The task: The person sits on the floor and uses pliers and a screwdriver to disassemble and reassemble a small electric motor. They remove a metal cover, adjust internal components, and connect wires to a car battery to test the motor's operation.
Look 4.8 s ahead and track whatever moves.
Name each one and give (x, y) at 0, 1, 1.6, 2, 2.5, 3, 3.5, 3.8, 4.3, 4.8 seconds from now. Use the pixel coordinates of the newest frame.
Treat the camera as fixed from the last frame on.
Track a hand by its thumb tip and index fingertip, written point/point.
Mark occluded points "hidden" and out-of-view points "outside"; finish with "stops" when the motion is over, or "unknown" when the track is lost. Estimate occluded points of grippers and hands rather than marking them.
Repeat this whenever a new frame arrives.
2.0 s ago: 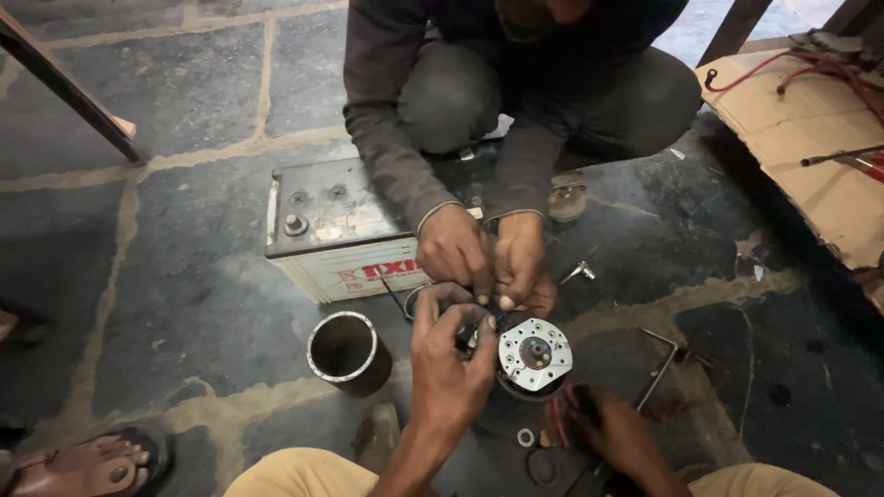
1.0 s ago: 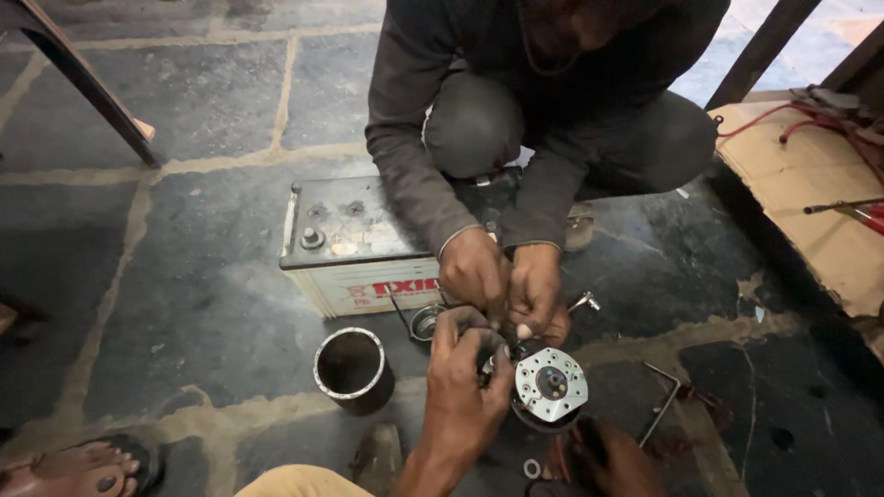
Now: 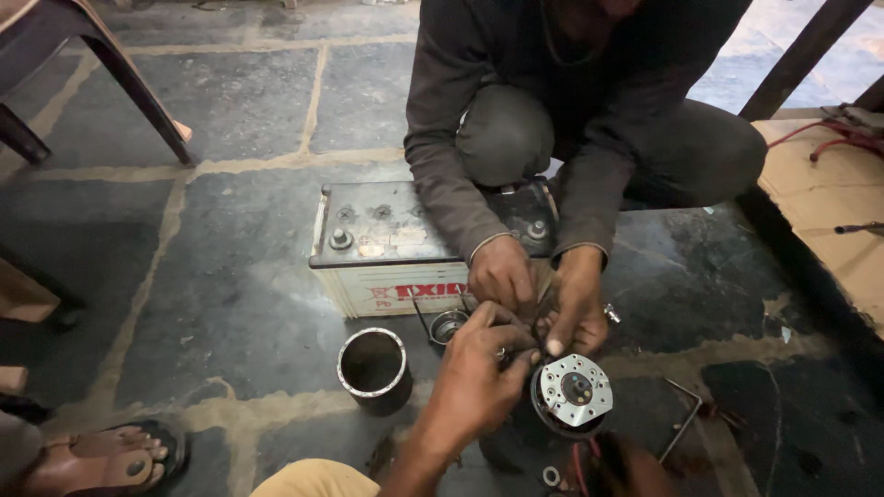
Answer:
starter motor with silver end plate: (568, 399) (573, 398) (572, 398) (574, 398) (572, 399) (564, 396) (553, 399) (560, 397) (565, 369) (563, 378)
left hand: (533, 355)/(531, 344) (533, 354)/(524, 345) (533, 356)/(523, 347) (532, 356)/(522, 346) (533, 357)/(521, 349) (525, 354)/(515, 347) (516, 357)/(507, 349) (522, 355)/(513, 347) (478, 320)/(466, 308) unknown
right hand: (584, 449)/(581, 422) (583, 447)/(582, 421) (586, 448)/(585, 426) (585, 446)/(585, 424) (580, 445)/(584, 427) (574, 442)/(572, 412) (585, 449)/(581, 416) (578, 440)/(573, 415) (479, 337)/(477, 313) (411, 287)/(412, 261)

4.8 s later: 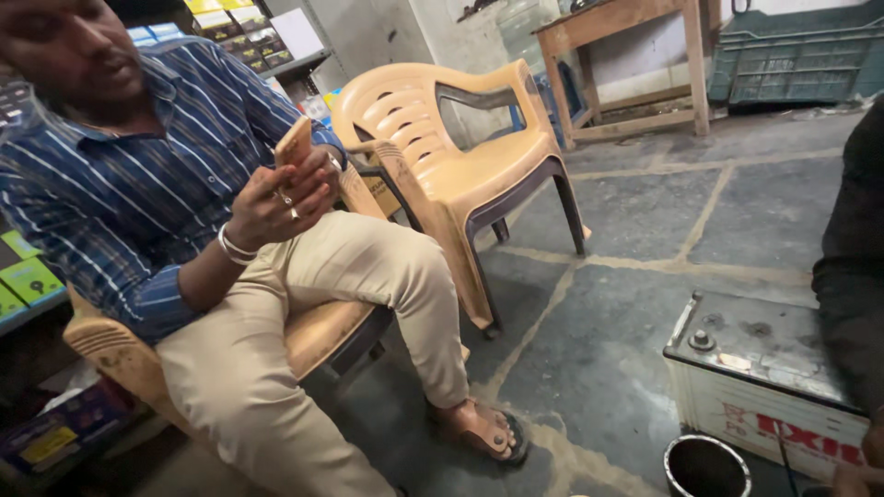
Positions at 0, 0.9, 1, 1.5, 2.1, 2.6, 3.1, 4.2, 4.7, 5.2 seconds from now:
left hand: (317, 165)/(304, 161) outside outside outside outside outside outside outside outside outside
right hand: (780, 425)/(789, 397) outside outside outside outside outside outside outside outside outside

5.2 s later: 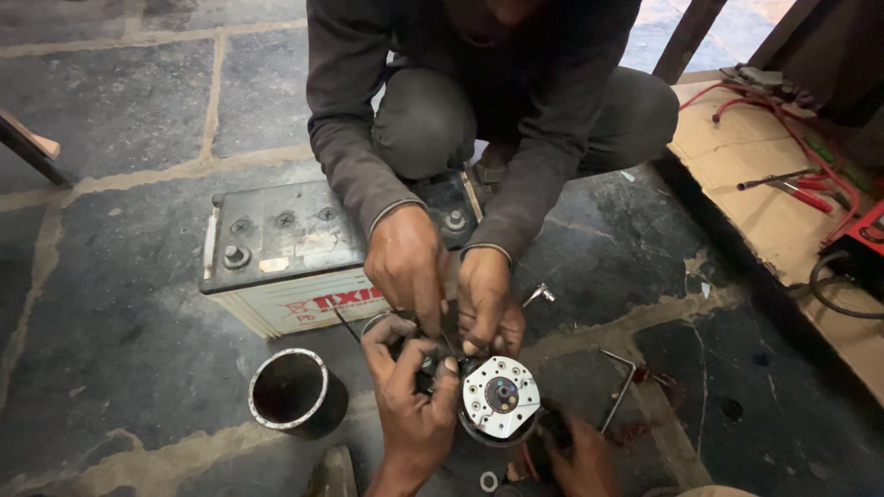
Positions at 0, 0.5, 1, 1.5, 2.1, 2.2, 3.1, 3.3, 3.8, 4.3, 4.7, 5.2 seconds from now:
starter motor with silver end plate: (493, 405) (492, 405) (497, 402) (511, 393) (508, 388) (508, 391) (503, 394) (503, 393) (507, 400) stops
left hand: (451, 362)/(439, 355) (452, 363)/(441, 355) (454, 361)/(445, 351) (465, 357)/(455, 346) stops
right hand: (534, 422)/(539, 387) (537, 427)/(539, 384) (532, 418)/(540, 384) (528, 412)/(540, 384) (506, 398)/(514, 366) (510, 401)/(507, 363) (531, 409)/(544, 377) (533, 413)/(545, 382) stops

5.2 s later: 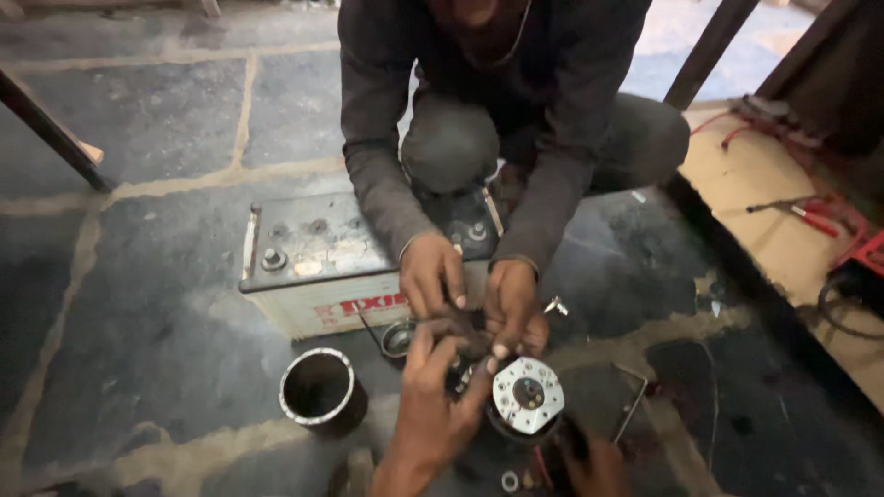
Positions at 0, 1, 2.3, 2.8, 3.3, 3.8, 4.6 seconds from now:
left hand: (488, 362)/(474, 351) (479, 364)/(471, 354) (475, 368)/(467, 357) stops

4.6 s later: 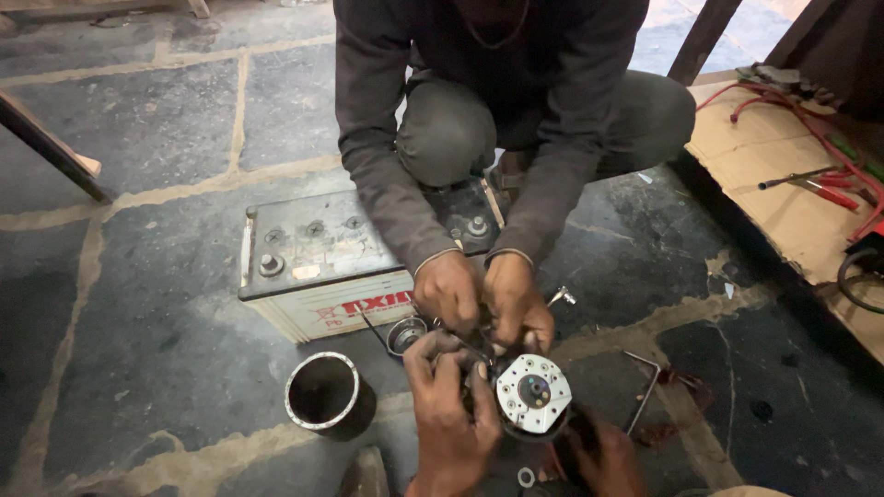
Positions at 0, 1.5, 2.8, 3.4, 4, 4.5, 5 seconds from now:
left hand: (476, 369)/(467, 356) (478, 375)/(470, 361) (477, 374)/(468, 363) (475, 378)/(465, 364) (482, 377)/(471, 367) (488, 383)/(463, 363) (494, 412)/(466, 382)
right hand: (569, 429)/(569, 390) (565, 426)/(575, 396) (563, 425)/(578, 398) (565, 426)/(573, 397) (567, 429)/(578, 390) (604, 406)/(676, 360) (539, 402)/(585, 332)

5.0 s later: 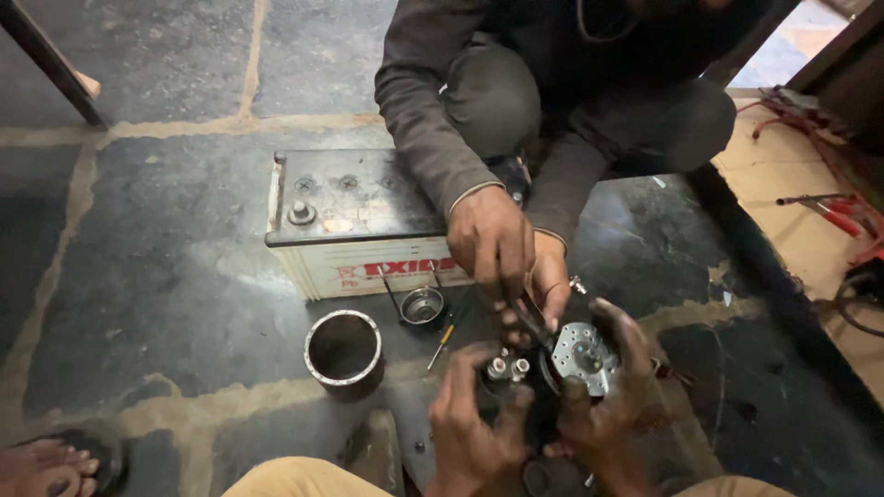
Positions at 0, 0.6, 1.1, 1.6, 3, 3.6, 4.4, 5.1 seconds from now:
starter motor with silver end plate: (569, 370) (580, 371) (556, 380) (558, 412) (550, 373) (587, 385) (594, 379) (594, 378)
thin dark metal blade: hidden hidden hidden hidden hidden outside (530, 449) (544, 430)
left hand: (527, 384)/(493, 353) (529, 430)/(506, 386) (553, 446)/(509, 365) (581, 463)/(545, 414) (616, 463)/(511, 403) (527, 397)/(539, 356) (534, 404)/(526, 375) (536, 402)/(532, 371)
right hand: (573, 377)/(624, 315) (566, 333)/(572, 276) (542, 346)/(549, 264) (563, 369)/(557, 336) (592, 347)/(578, 333) outside/(631, 494) outside/(545, 482) (577, 470)/(549, 433)

